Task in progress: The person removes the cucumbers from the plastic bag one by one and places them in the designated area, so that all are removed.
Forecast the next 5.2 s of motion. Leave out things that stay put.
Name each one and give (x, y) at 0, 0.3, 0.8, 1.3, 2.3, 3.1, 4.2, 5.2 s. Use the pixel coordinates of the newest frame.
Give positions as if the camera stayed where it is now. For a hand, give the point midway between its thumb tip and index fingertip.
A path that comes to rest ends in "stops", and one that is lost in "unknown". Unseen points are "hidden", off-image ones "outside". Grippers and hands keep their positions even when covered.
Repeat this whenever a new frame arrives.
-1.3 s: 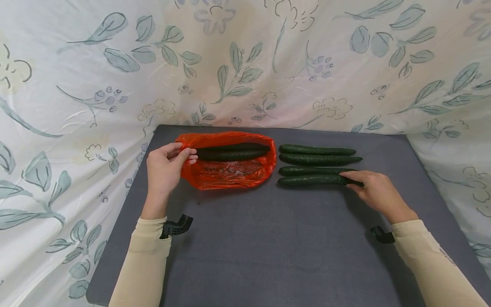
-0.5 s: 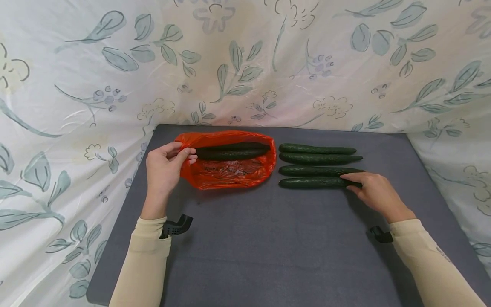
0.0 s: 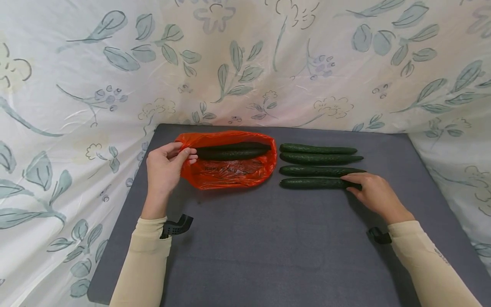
right hand: (348, 185) (347, 185) (344, 179) (318, 163) (263, 149) (246, 150) (243, 152) (243, 154)

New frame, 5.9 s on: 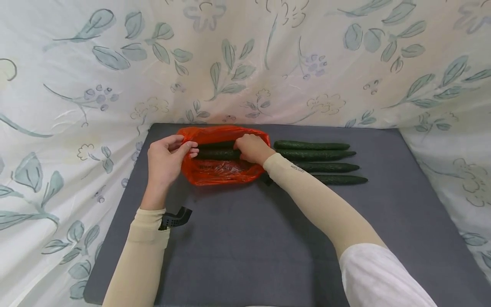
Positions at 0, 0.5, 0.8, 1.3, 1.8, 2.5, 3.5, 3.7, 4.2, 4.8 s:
thick dark green cucumber: (226, 154) (224, 155) (223, 153) (225, 151) (228, 152) (233, 154) (244, 154) (247, 155) (253, 158) (267, 159)
right hand: (238, 154) (235, 154) (235, 154) (237, 151) (245, 151) (258, 153) (272, 154) (275, 155) (281, 157) (298, 159)

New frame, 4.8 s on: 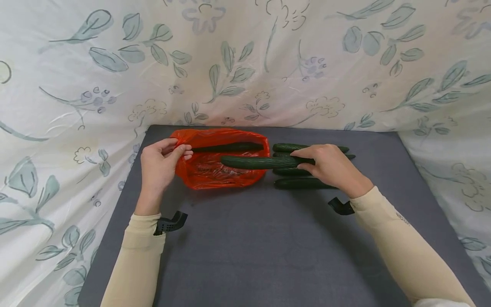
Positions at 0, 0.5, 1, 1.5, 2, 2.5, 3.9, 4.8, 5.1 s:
thick dark green cucumber: (266, 163) (273, 168) (288, 172) (294, 174) (302, 181) (307, 189) (310, 195) stops
right hand: (297, 162) (310, 167) (325, 172) (336, 177) (343, 183) (346, 190) (342, 197) (342, 194) (337, 186)

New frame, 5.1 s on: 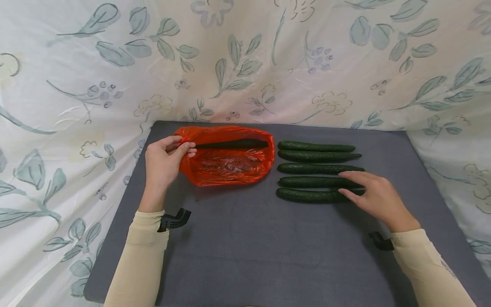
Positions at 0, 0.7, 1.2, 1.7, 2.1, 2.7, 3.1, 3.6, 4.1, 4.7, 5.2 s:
right hand: (343, 185) (305, 167) (289, 156) (269, 151) (258, 152) (247, 152) (241, 154) (238, 151) (239, 145) (244, 144) (246, 144)

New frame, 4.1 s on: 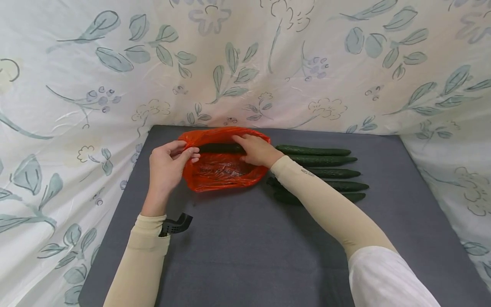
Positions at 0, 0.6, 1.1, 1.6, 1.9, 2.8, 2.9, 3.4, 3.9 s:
curved dark green cucumber: (229, 148) (230, 148) (230, 148) (229, 149) (228, 147) (231, 153) (234, 154) (244, 154) (261, 160)
right hand: (236, 149) (241, 148) (243, 148) (236, 150) (233, 150) (247, 157) (251, 156) (271, 157) (288, 161)

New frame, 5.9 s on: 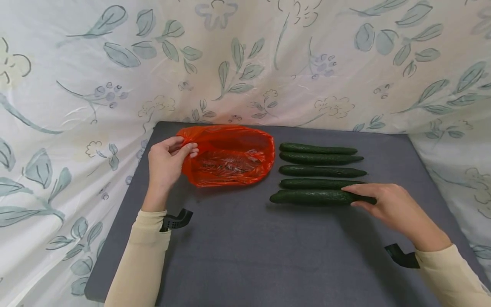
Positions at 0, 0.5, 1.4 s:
curved dark green cucumber: (322, 197) (324, 207) (323, 211)
right hand: (352, 199) (351, 209) (351, 214)

